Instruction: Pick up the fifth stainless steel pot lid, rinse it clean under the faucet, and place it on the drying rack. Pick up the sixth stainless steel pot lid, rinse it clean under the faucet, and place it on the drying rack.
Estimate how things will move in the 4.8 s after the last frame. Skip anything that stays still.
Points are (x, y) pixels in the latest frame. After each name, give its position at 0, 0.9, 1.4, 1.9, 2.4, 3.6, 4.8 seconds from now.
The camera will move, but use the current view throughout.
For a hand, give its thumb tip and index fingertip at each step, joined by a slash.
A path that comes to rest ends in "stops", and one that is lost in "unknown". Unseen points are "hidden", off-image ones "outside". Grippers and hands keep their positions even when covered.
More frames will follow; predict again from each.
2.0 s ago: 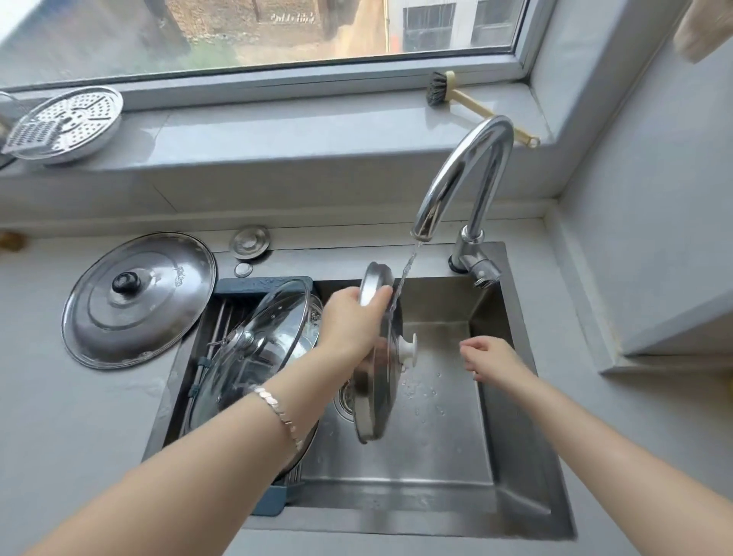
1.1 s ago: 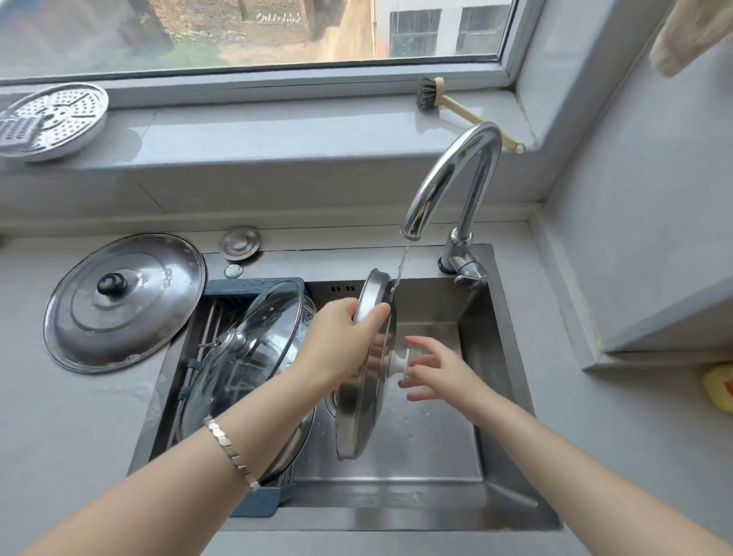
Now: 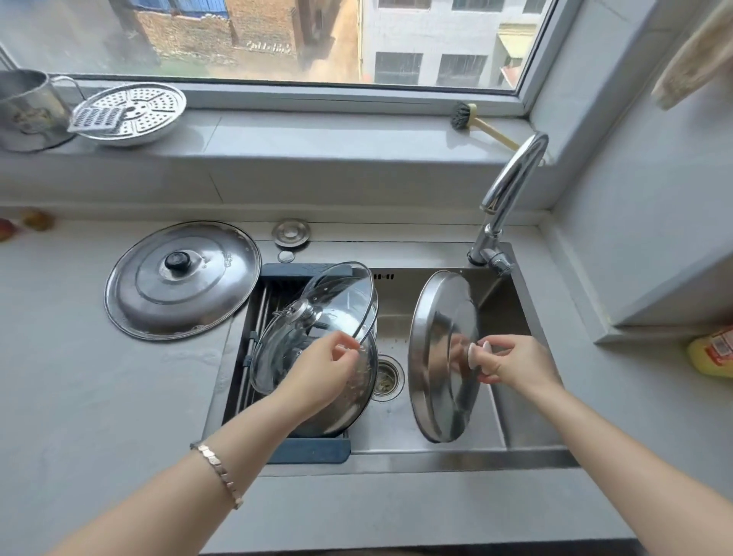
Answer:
steel pot lid with white knob: (444, 355) (306, 321) (298, 317) stops
large steel pot lid with black knob: (183, 280) (183, 280) (183, 280) (181, 286) (271, 258) (453, 313) (428, 311)
chrome faucet handle: (500, 264) (500, 264) (500, 264) (500, 264) (500, 264) (503, 253) (514, 252)
left hand: (356, 347)/(363, 345) (208, 352)/(215, 349) (190, 299)/(197, 291) (186, 266)/(184, 258) (263, 231)/(261, 211) (374, 247)/(393, 274) (345, 243)/(363, 269)
right hand: (469, 352)/(475, 357) (274, 299)/(286, 294) (256, 259)/(268, 253) (279, 261)/(280, 263) (368, 217)/(343, 240) (481, 252)/(484, 270) (450, 264)/(437, 269)

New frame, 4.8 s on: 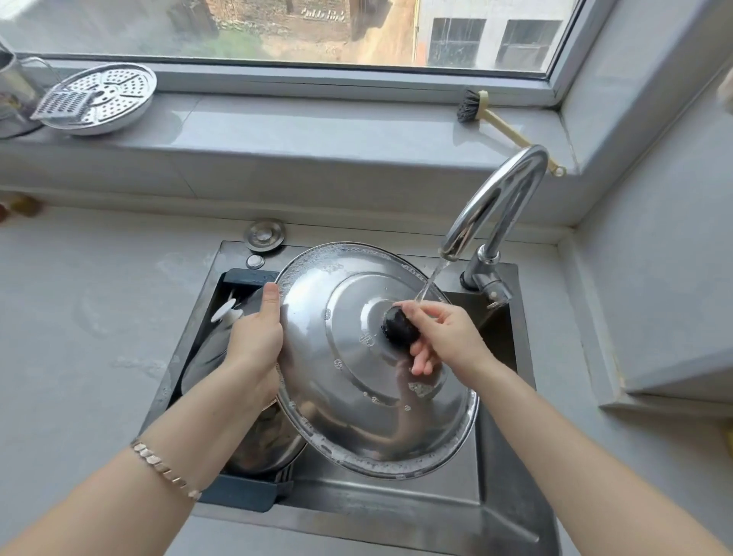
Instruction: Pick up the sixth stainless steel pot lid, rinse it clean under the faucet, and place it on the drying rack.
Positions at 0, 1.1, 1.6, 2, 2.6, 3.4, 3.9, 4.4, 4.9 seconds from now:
large steel pot lid with black knob: (376, 358) (420, 388) (413, 389) (408, 389) (408, 371) (415, 364) (363, 305) (371, 324) (361, 314)
left hand: (268, 274)/(292, 305) (339, 290)/(352, 338) (336, 295)/(349, 349) (357, 302)/(347, 359) (336, 285)/(365, 339) (346, 275)/(349, 331) (276, 241)/(290, 299) (294, 283)/(328, 335) (292, 280)/(321, 340)
right hand: (403, 306)/(391, 307) (383, 280)/(398, 264) (370, 306)/(379, 274) (399, 275)/(422, 278) (348, 316)/(361, 270) (374, 293)/(379, 250) (414, 379)/(435, 343) (412, 345)/(435, 358) (352, 366)/(380, 371)

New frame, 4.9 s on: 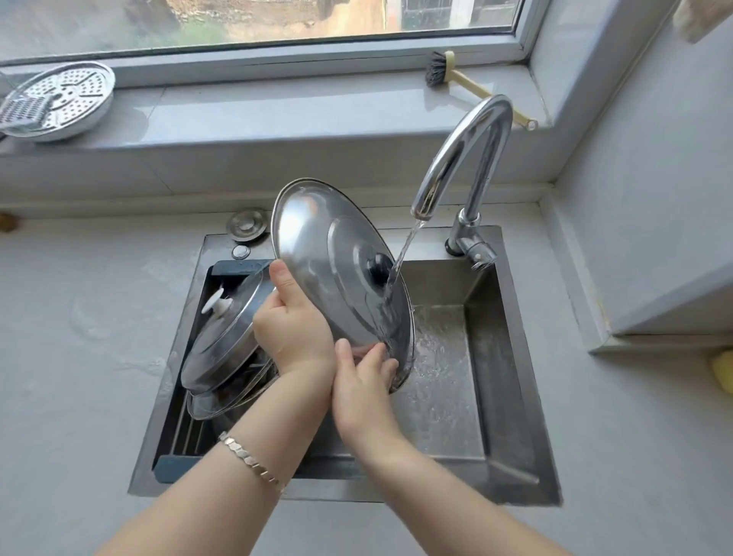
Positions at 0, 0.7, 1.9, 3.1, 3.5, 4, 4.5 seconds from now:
large steel pot lid with black knob: (344, 284) (390, 349) (437, 331) (420, 359) (428, 369) (395, 362) (388, 364)
left hand: (269, 256)/(305, 312) (308, 275)/(317, 332) (384, 266)/(410, 296) (315, 313)/(333, 345) (325, 315)/(339, 340) (301, 307)/(309, 343) (324, 290)/(305, 336)
right hand: (341, 336)/(371, 339) (372, 252)/(363, 231) (470, 318)/(434, 275) (376, 373)/(375, 317) (344, 381)/(336, 319) (382, 294)/(405, 257) (363, 292)/(395, 264)

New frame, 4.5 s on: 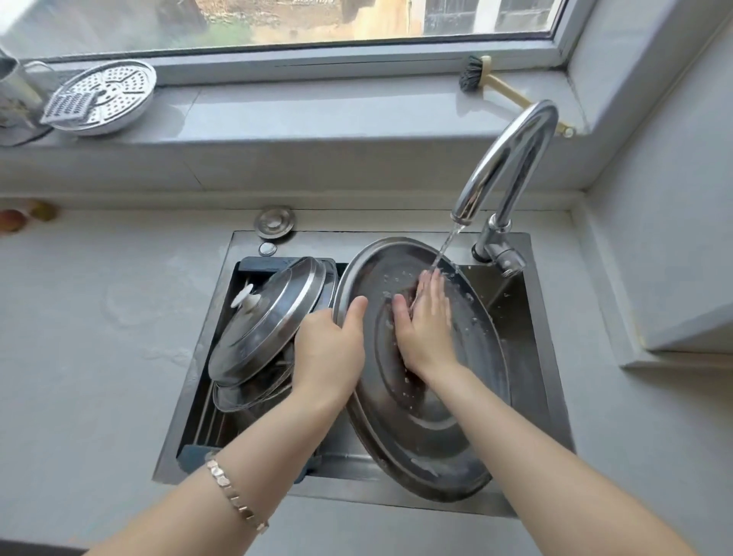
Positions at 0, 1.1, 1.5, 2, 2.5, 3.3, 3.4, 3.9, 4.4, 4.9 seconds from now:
large steel pot lid with black knob: (421, 367) (450, 356) (413, 348) (397, 294) (390, 266) (447, 383) (464, 388) (471, 375) (422, 381) (453, 324)
left hand: (359, 290)/(340, 335) (363, 289)/(359, 340) (352, 299)/(339, 355) (326, 259)/(335, 307) (323, 251)/(320, 313) (342, 326)/(346, 338) (351, 348)/(354, 358) (373, 374)/(379, 376) (349, 321)/(344, 331) (433, 288)/(442, 313)
right hand: (392, 294)/(424, 268) (364, 299)/(369, 244) (463, 291)/(482, 277) (337, 331)/(340, 276) (358, 381)/(372, 320) (536, 358)/(537, 387) (554, 355)/(563, 382) (563, 364)/(577, 370) (489, 389)/(492, 402) (476, 347)/(471, 338)

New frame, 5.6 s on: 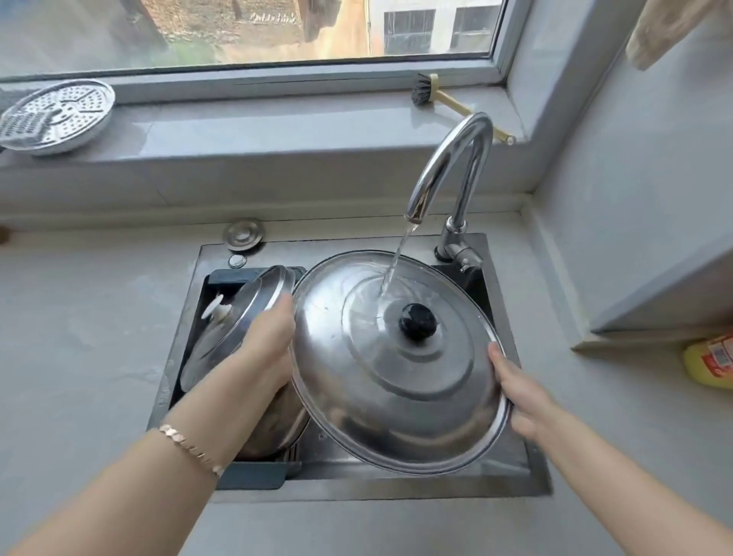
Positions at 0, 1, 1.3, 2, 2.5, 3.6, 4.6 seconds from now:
large steel pot lid with black knob: (400, 359) (426, 318) (375, 322) (359, 322) (382, 347) (204, 384) (201, 385)
left hand: (289, 289)/(311, 309) (308, 278)/(321, 303) (277, 260)/(278, 270) (332, 245)/(332, 264) (361, 264)/(357, 289) (92, 392)/(103, 390) (93, 401)/(112, 397)
right hand: (485, 342)/(460, 351) (524, 280)/(527, 317) (466, 309)/(464, 332) (444, 275)/(439, 263) (404, 336)/(403, 322) (184, 350)/(202, 319) (146, 364)/(180, 326)

